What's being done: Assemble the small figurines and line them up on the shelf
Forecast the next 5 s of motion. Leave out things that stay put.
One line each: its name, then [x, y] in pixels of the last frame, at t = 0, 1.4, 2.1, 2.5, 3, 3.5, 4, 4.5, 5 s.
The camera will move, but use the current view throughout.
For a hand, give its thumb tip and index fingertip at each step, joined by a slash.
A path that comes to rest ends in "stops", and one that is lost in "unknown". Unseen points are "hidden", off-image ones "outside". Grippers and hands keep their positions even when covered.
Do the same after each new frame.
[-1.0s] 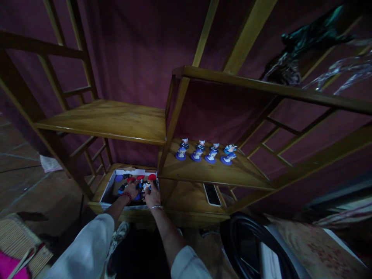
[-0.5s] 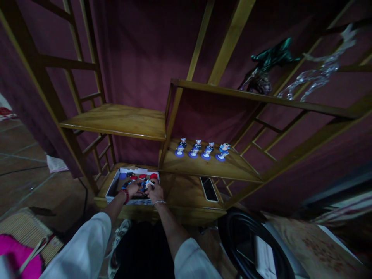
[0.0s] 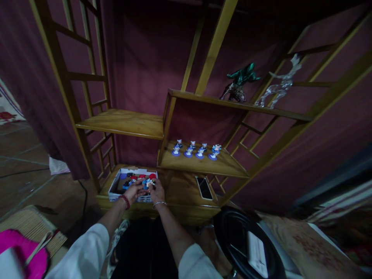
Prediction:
small white cartoon figurine on a light-blue base: [148, 184] [156, 187] stops
left hand: [145, 185]/[146, 179] [150, 188]/[151, 190] [147, 187]/[150, 188] [145, 186]/[150, 188] [146, 186]/[150, 187] [147, 186]/[151, 186] [148, 187]/[151, 187] [148, 187]/[152, 188] [149, 187]/[154, 190]

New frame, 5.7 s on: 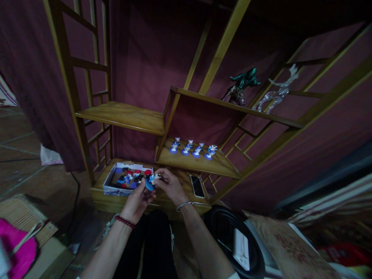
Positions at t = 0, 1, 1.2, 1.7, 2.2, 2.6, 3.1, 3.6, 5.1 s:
left hand: [146, 180]/[151, 184] [145, 179]/[152, 183] [145, 180]/[152, 183] [145, 180]/[151, 184] [144, 181]/[151, 185] [144, 182]/[152, 186] [144, 183]/[151, 184] [143, 184]/[151, 186] [147, 188]/[146, 184]
right hand: [154, 181]/[155, 175] [154, 181]/[154, 175] [153, 182]/[154, 175] [152, 183]/[152, 176] [152, 185]/[151, 177] [152, 186]/[152, 179] [152, 186]/[151, 179] [150, 188]/[148, 179] [151, 184]/[153, 176]

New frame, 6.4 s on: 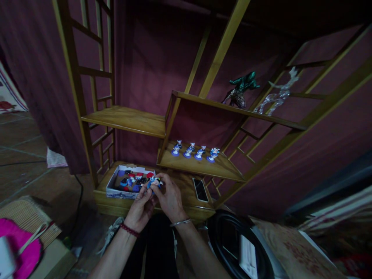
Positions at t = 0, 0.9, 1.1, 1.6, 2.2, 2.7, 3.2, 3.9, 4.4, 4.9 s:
small white cartoon figurine on a light-blue base: [155, 184] [155, 186] [155, 186] [155, 188] [158, 191] [164, 188] [170, 190] [178, 188] [183, 193] [190, 192]
left hand: [152, 190]/[150, 182] [150, 190]/[150, 190] [150, 190]/[151, 190] [151, 190]/[153, 190] [153, 191]/[156, 191] [158, 188]/[162, 189] [162, 188]/[169, 190] [171, 188]/[177, 190] [176, 191]/[181, 193] [181, 191]/[188, 194]
right hand: [155, 185]/[156, 178] [154, 188]/[153, 180] [155, 189]/[153, 180] [157, 189]/[154, 182] [160, 192]/[156, 185] [166, 193]/[165, 178] [172, 192]/[170, 182] [182, 192]/[179, 181] [186, 194]/[182, 188] [191, 198]/[189, 185]

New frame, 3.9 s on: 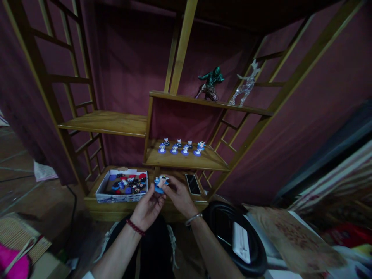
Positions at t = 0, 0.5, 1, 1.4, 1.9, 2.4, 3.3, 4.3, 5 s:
small white cartoon figurine on a light-blue base: [161, 184] [166, 187] [173, 186] [176, 184] [180, 184] [189, 180] [200, 175] [214, 162] [214, 155]
left hand: [155, 184]/[161, 185] [160, 187]/[165, 188] [166, 186]/[172, 188] [169, 185]/[174, 187] [174, 186]/[175, 187] [184, 183]/[184, 184] [197, 177]/[195, 179] [210, 170]/[214, 164] [211, 166]/[215, 160]
right hand: [163, 186]/[161, 177] [168, 188]/[165, 183] [173, 192]/[172, 180] [174, 191]/[174, 182] [179, 191]/[179, 179] [187, 187]/[187, 177] [198, 182]/[197, 174] [212, 167]/[213, 162] [211, 159]/[213, 155]

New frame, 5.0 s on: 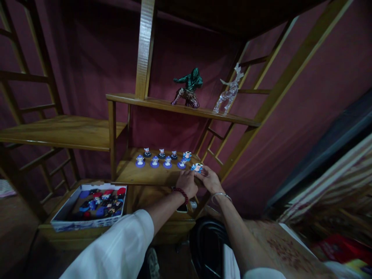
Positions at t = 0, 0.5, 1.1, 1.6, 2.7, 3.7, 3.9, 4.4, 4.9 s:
right hand: [194, 173]/[197, 168] [192, 170]/[195, 167] [192, 169]/[194, 164] [191, 168]/[193, 164] [191, 168]/[193, 160] stops

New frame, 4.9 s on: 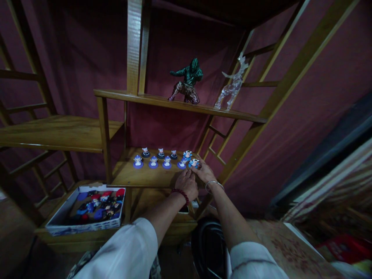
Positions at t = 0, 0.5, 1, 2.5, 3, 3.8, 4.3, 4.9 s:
left hand: [197, 183]/[195, 176] [198, 183]/[195, 178] [193, 189]/[195, 183] [162, 190]/[170, 180] [162, 191]/[170, 180] stops
right hand: [192, 167]/[194, 159] [195, 165]/[198, 158] [195, 170]/[194, 167] [180, 167]/[184, 164] [178, 166]/[184, 164] [190, 167]/[201, 163] [190, 165]/[196, 161] [190, 166]/[196, 163]

